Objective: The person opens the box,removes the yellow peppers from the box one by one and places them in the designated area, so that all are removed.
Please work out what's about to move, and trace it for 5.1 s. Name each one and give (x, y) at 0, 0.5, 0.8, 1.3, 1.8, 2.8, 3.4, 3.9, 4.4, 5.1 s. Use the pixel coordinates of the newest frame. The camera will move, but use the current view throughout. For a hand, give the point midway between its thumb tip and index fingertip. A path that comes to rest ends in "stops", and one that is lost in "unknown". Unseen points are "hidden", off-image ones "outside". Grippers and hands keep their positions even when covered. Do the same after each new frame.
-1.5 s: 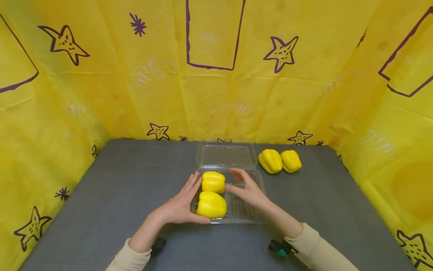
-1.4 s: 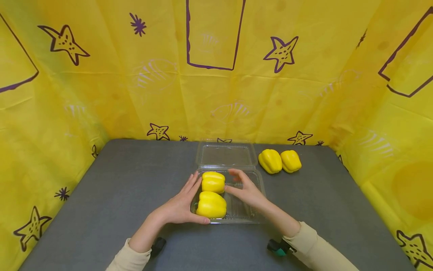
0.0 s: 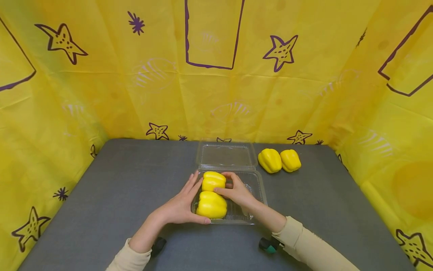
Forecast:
yellow bell pepper: (214, 181) (214, 181) (216, 181) (220, 182) (225, 183) (236, 179) (252, 174) (266, 171) (281, 166) (298, 163)
right hand: (215, 183) (215, 184) (217, 185) (220, 184) (224, 185) (238, 181) (256, 176) (270, 173) (285, 168) (301, 164)

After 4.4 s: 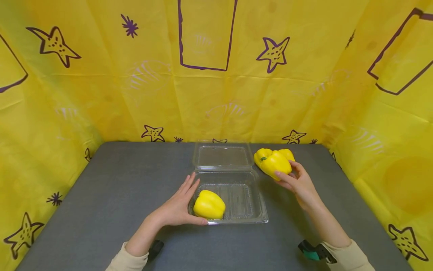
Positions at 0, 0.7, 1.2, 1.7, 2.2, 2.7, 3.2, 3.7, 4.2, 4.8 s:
yellow bell pepper: (276, 166) (292, 162) (301, 160) (308, 159) stops
right hand: (280, 168) (296, 163) (306, 161) (309, 160) (312, 160) (310, 162) (310, 162) (310, 163) (315, 162) (301, 157)

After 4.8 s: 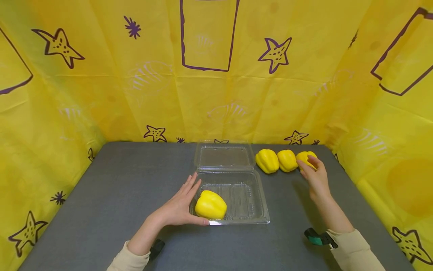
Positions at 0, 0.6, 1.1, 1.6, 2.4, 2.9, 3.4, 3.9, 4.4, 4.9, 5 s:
yellow bell pepper: (211, 205) (211, 205) (211, 205) (211, 205) (211, 205) (211, 205) (211, 205) (212, 205) (216, 200) (226, 193) (228, 192)
right hand: (303, 157) (278, 159) (258, 167) (241, 175) (221, 192) (213, 199) (209, 204) (208, 206) (214, 200) (225, 193) (226, 192)

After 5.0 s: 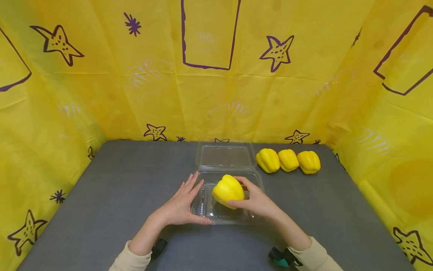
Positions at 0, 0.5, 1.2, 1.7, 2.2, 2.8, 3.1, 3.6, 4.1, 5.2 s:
yellow bell pepper: (229, 192) (238, 186) (257, 179) (270, 176) (281, 175) (296, 171) (305, 170) (319, 169) (332, 169) (332, 170)
right hand: (227, 191) (237, 186) (258, 179) (272, 174) (284, 172) (301, 170) (308, 169) (322, 168) (332, 168) (331, 169)

